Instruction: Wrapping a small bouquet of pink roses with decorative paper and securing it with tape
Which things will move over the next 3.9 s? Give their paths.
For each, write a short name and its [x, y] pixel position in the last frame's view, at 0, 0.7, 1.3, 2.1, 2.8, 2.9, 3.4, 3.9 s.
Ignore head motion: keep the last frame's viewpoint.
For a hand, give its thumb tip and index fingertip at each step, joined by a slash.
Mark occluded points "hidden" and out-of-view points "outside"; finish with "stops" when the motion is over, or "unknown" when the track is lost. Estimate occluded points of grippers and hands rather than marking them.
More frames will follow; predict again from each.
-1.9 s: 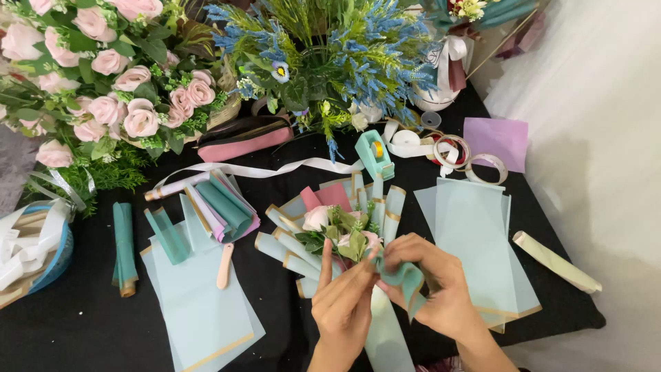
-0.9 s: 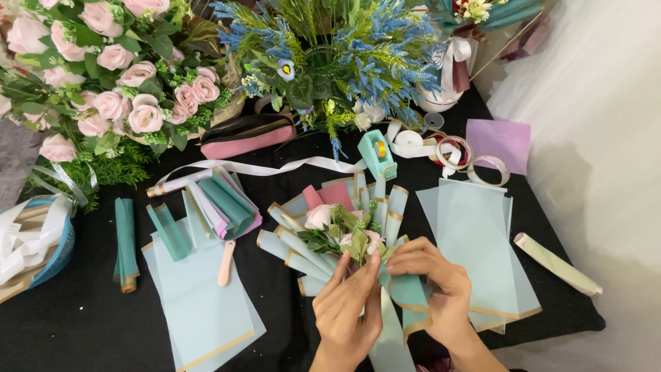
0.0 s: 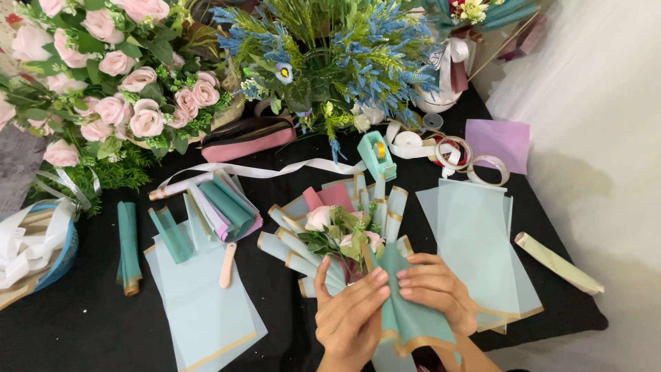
teal wrapping paper with gold edge: [407, 308] [395, 300] [379, 294] [386, 293] [393, 301] [393, 301] [375, 286] [380, 269]
left hand: [378, 292]/[389, 290] [369, 288]/[372, 281] [359, 289]/[362, 272] [360, 282]/[370, 276] [376, 305]/[385, 302] [377, 305]/[387, 301] [370, 286]/[373, 284] [367, 267]/[368, 257]
right hand: [418, 309]/[403, 289] [438, 333]/[391, 285] [398, 321]/[371, 277] [387, 283]/[375, 276] [412, 319]/[395, 293] [408, 317]/[396, 292] [378, 301]/[374, 281] [386, 273]/[381, 260]

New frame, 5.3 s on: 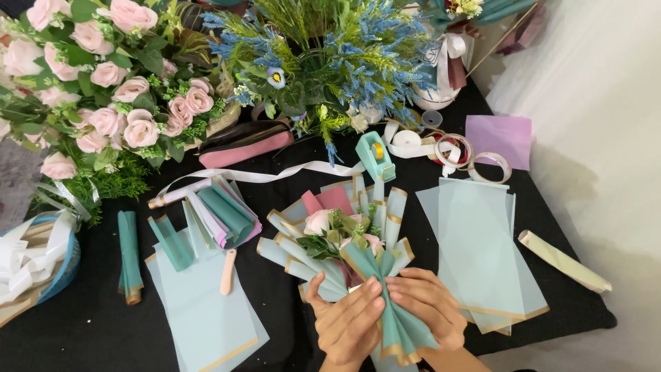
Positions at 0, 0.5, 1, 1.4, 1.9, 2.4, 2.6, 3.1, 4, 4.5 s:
teal wrapping paper with gold edge: [387, 300] [388, 295] [390, 289] [391, 296] [390, 284] [376, 291] [373, 291] [368, 266] [361, 295] [371, 281]
left hand: [373, 302]/[383, 300] [377, 301]/[385, 300] [383, 319]/[392, 299] [381, 324]/[392, 313] [375, 294]/[361, 285] [363, 291]/[360, 290] [360, 288]/[359, 288] [352, 267]/[350, 265] [351, 285]/[359, 290] [354, 308]/[328, 277]
right hand: [418, 349]/[392, 295] [407, 337]/[387, 292] [403, 303]/[389, 291] [394, 312]/[393, 293] [423, 288]/[390, 277] [386, 296]/[374, 286] [386, 302]/[384, 295] [366, 265]/[361, 257] [381, 285]/[374, 284] [390, 272]/[395, 273]

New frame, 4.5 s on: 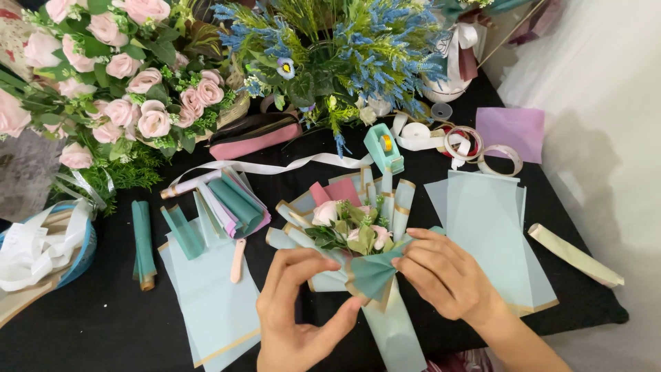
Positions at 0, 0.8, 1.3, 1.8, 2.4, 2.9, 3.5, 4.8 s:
teal wrapping paper with gold edge: [378, 270] [385, 259] [396, 258] [389, 258] [387, 261] [387, 267] [387, 257] [375, 274]
left hand: [361, 294]/[335, 264] [358, 265]/[364, 273] [360, 311]/[344, 225] [379, 261]/[372, 259] [389, 270]/[379, 250] [376, 268]/[372, 274] [377, 269]/[373, 273] [373, 265]/[379, 267]
right hand: [397, 261]/[401, 262] [410, 256]/[408, 247] [410, 250]/[412, 250] [392, 255]/[388, 252] [394, 258]/[392, 260] [407, 282]/[425, 262] [401, 266]/[410, 237] [391, 276]/[391, 270]

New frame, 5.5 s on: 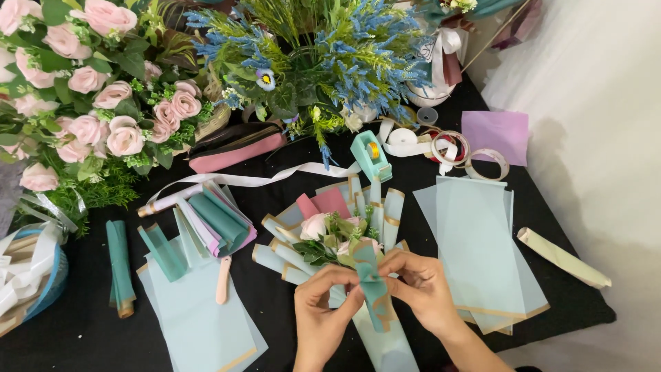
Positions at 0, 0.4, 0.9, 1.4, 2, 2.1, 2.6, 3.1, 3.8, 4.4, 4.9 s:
teal wrapping paper with gold edge: [370, 280] [341, 272] [298, 293] [300, 293] [305, 294] [304, 291] [306, 285] [303, 286] [316, 267] [310, 271] [335, 260]
strip of clear tape: hidden hidden hidden hidden hidden hidden [381, 166] [381, 172] [385, 178] [412, 174] [338, 276]
left hand: [365, 282]/[366, 283] [337, 279]/[336, 276] [300, 296]/[297, 291] [302, 299]/[300, 293] [308, 299]/[306, 295] [307, 297]/[306, 290] [308, 291]/[308, 290] [305, 289]/[305, 297] [314, 268]/[317, 266] [304, 268]/[304, 276] [332, 259]/[333, 265]
right hand: [379, 279]/[376, 278] [361, 269]/[352, 243] [379, 154]/[391, 164] [377, 157]/[382, 160] [378, 158]/[382, 157] [377, 158]/[381, 159] [387, 176]/[386, 175] [390, 178]/[393, 185] [387, 183]/[389, 183] [419, 179]/[424, 182] [351, 272]/[348, 279]

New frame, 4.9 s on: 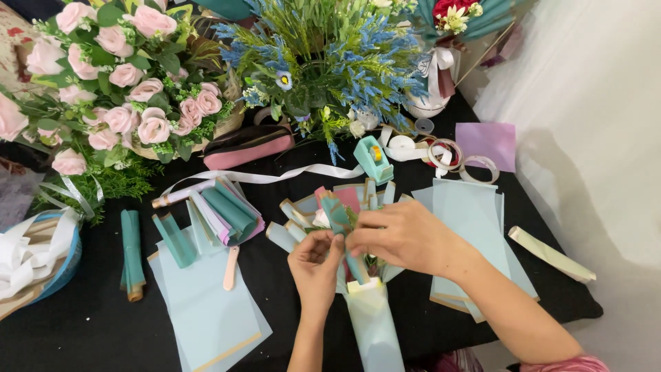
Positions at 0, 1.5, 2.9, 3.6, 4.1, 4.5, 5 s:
teal wrapping paper with gold edge: [343, 234] [362, 251] [348, 326] [352, 295] stops
strip of clear tape: [346, 244] hidden [356, 334] [352, 293] stops
left hand: [340, 235]/[340, 241] [357, 257]/[357, 255] [351, 326]/[350, 334] [351, 299]/[352, 301] [346, 301]/[344, 300] [343, 298]/[347, 301] [347, 295]/[343, 303]
right hand: [358, 241]/[356, 246] [370, 247]/[378, 239] [357, 324]/[346, 291] [352, 289]/[358, 259] stops

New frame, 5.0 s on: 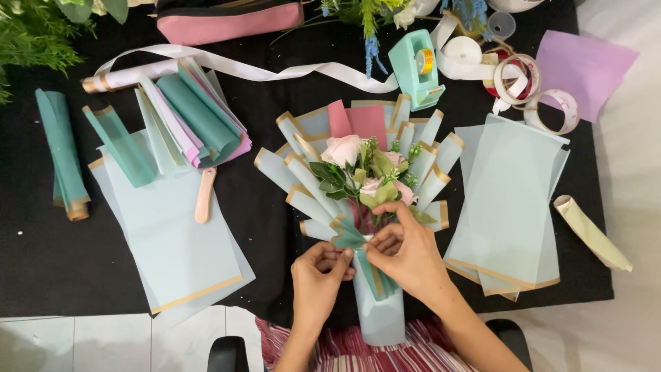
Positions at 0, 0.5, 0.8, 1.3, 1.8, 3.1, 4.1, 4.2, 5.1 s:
strip of clear tape: [358, 249] [359, 249] [358, 249] [359, 249] [368, 245] [378, 238] [382, 237] stops
left hand: [351, 250]/[345, 258] [347, 253]/[348, 258] [349, 254]/[348, 261] [345, 254]/[347, 256] [363, 273]/[364, 249] [368, 273]/[370, 247] [350, 275]/[356, 254] [349, 274]/[356, 250] [330, 274]/[335, 261]
right hand: [365, 251]/[372, 218] [365, 253]/[373, 222] [364, 251]/[372, 222] [365, 251]/[374, 220] [370, 246]/[378, 218] [387, 236]/[408, 220] [405, 263]/[381, 241] [404, 263]/[379, 239] [411, 261]/[394, 245]

